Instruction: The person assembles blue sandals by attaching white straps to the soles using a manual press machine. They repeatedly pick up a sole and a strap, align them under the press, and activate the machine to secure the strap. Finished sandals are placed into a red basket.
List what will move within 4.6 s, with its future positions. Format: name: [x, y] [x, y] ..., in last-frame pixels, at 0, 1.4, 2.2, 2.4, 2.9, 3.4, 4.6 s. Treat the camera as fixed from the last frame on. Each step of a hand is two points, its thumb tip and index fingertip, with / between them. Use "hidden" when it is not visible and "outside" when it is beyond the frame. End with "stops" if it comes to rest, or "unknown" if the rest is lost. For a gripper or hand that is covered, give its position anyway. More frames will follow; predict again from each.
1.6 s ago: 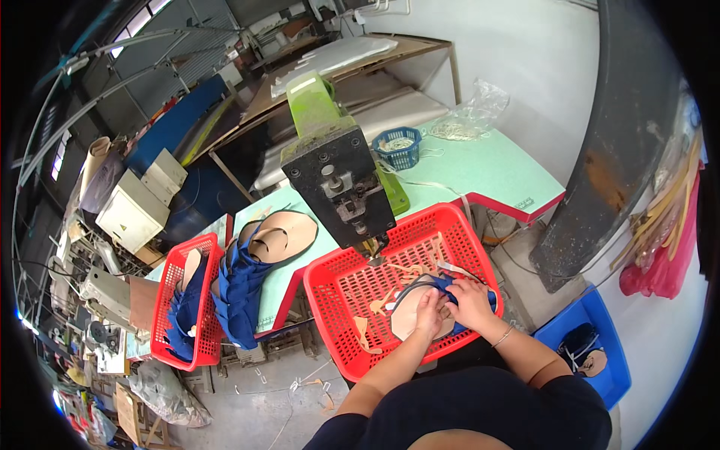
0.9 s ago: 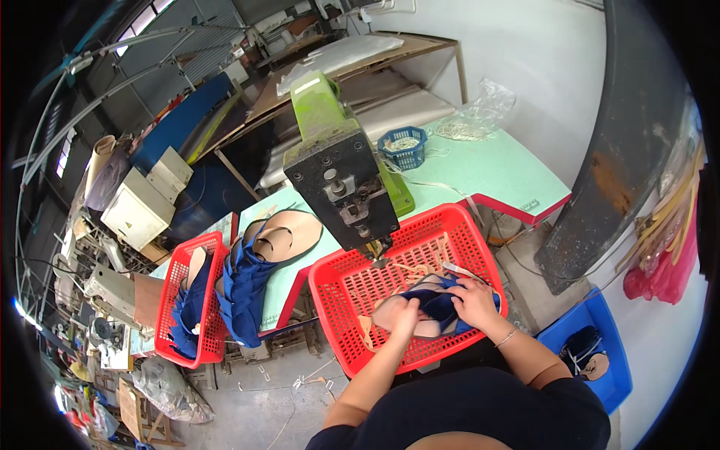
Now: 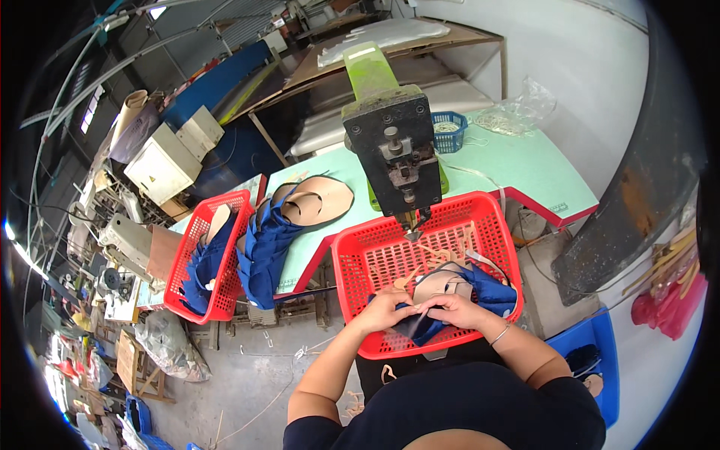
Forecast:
blue satin sandal upper with beige lining: [417, 324] [428, 295] [438, 272] [445, 255] [439, 254] [419, 264] [414, 269]
left hand: [413, 312]/[412, 306] [422, 291]/[411, 279] [430, 260]/[425, 264] [429, 243]/[426, 250] [417, 242]/[415, 252] [387, 257]/[388, 267] [403, 262]/[400, 244]
right hand: [429, 315]/[419, 312] [441, 274]/[442, 271] [468, 241]/[466, 243] [473, 225]/[471, 231] [467, 220]/[463, 224] [436, 226]/[438, 235] [418, 237]/[422, 241]

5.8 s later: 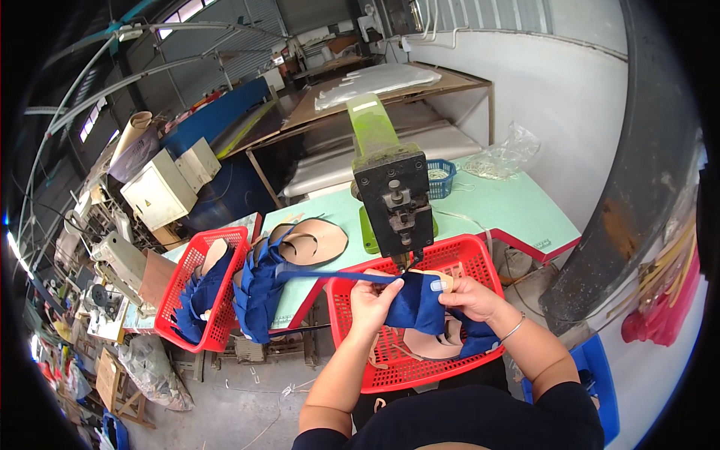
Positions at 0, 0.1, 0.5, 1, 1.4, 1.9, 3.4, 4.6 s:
blue satin sandal upper with beige lining: [415, 303] [421, 299] [414, 299] [425, 300] [409, 302] [425, 286] [427, 299] [434, 295]
left hand: [401, 280]/[393, 280] [401, 283]/[391, 283] [388, 286]/[377, 287] [395, 291]/[384, 293] [375, 291]/[366, 293] [397, 328]/[397, 326] [410, 276]/[405, 284] [410, 284]/[406, 288]
right hand: [441, 297]/[429, 293] [444, 288]/[432, 283] [435, 283]/[424, 278] [441, 271]/[434, 272] [423, 281]/[421, 285] [417, 317]/[417, 312] [440, 273]/[437, 271] [423, 272]/[427, 270]

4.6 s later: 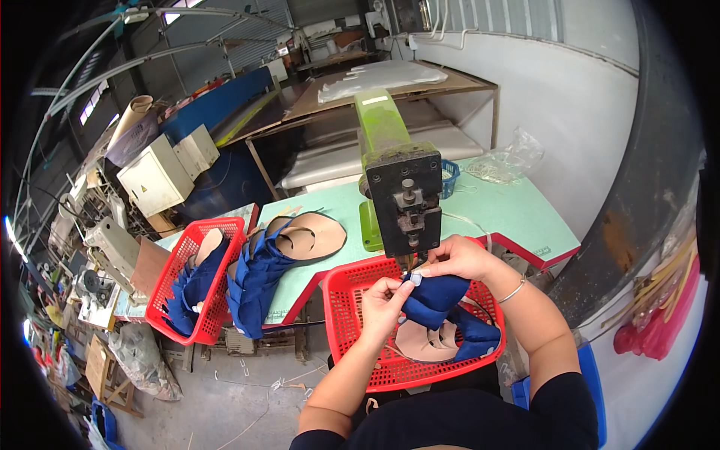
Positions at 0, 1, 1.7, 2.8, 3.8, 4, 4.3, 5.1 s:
blue satin sandal upper with beige lining: [433, 298] [421, 319] [416, 303] [442, 297] [439, 265] [439, 271] [434, 279] [411, 299]
left hand: [409, 285]/[405, 289] [404, 296]/[407, 296] [415, 327]/[419, 324] [411, 282]/[411, 286] [407, 281]/[410, 286] [393, 275]/[394, 274] [395, 266]/[397, 269] [369, 281]/[370, 280]
right hand: [423, 274]/[427, 272] [413, 301]/[418, 295] [437, 326]/[442, 315] [450, 273]/[456, 280] [420, 237]/[415, 235] [434, 245]/[427, 241] [443, 260]/[439, 256] [419, 281]/[433, 269]

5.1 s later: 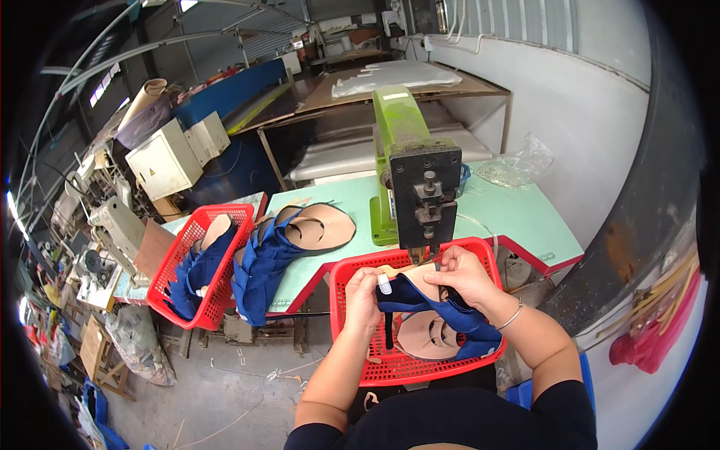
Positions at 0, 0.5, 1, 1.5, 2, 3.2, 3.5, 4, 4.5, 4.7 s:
blue satin sandal upper with beige lining: [420, 292] [409, 303] [386, 327] [373, 334] [311, 218] stops
blue satin sandal upper with beige lining: [446, 336] [446, 336] [446, 336] [446, 336] [446, 336] [408, 332] [403, 326] [403, 325] [426, 306] [424, 315]
left hand: [377, 273]/[379, 272] [359, 325]/[345, 301] [380, 338]/[341, 318] [348, 298]/[355, 283] [287, 212]/[279, 204] [386, 327]/[383, 319] [389, 325]/[382, 321] [383, 323]/[374, 319] [415, 326]/[414, 316] [410, 317]/[405, 307]
right hand: [428, 275]/[442, 265] [416, 315]/[423, 302] [405, 338]/[404, 329] [398, 329]/[388, 329] [467, 345]/[462, 346] [412, 329]/[406, 320] [417, 329]/[410, 328] [411, 329]/[411, 325] [432, 294]/[433, 291] [432, 298]/[431, 296]

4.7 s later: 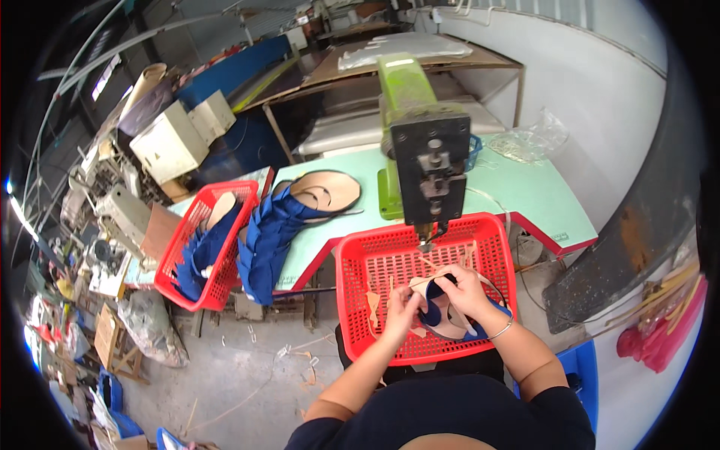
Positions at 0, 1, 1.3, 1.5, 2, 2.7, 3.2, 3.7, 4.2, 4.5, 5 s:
blue satin sandal upper with beige lining: [430, 297] [456, 278] [455, 276] [452, 274] [441, 278] [423, 282] [428, 288] [439, 281] [441, 281] [453, 272] [433, 276]
left hand: [417, 295]/[413, 285] [436, 256]/[435, 261] [431, 254]/[429, 261] [422, 257]/[420, 263] [390, 267]/[388, 271] [375, 262]/[374, 268] [399, 277]/[396, 258] [421, 259]/[418, 257] [413, 259]/[410, 256] [418, 267]/[413, 262] [395, 266]/[393, 263]
right hand: [440, 277]/[440, 274] [481, 242]/[476, 246] [478, 239]/[473, 243] [470, 236]/[465, 240] [443, 242]/[443, 250] [429, 249]/[428, 256] [424, 250]/[429, 250] [457, 270]/[451, 267] [457, 272]/[448, 272] [461, 250]/[449, 244] [441, 258]/[431, 253]

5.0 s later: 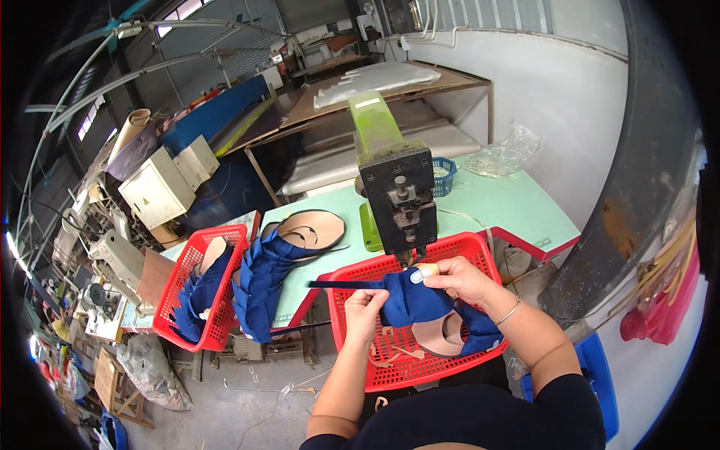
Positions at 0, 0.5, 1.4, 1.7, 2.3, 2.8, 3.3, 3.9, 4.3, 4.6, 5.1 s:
blue satin sandal upper with beige lining: [415, 297] [431, 290] [413, 322] [412, 312] [443, 297] [447, 292] [448, 284] [438, 256] [433, 263] [432, 273] [426, 273]
left hand: [385, 293]/[382, 291] [402, 314]/[404, 312] [397, 303]/[398, 302] [396, 298]/[399, 297] [415, 283]/[414, 283] [413, 277]/[411, 282] [408, 278]/[409, 283] [415, 277]/[418, 282] [398, 278]/[402, 280] [391, 263]/[397, 262] [392, 254]/[395, 261]
right hand: [426, 281]/[417, 277] [423, 277]/[423, 271] [410, 312]/[417, 301] [428, 325]/[424, 312] [453, 287]/[452, 283] [457, 274]/[456, 271] [453, 263]/[451, 261] [425, 232]/[421, 230] [427, 233]/[424, 229] [443, 249]/[440, 243] [444, 266]/[444, 254]

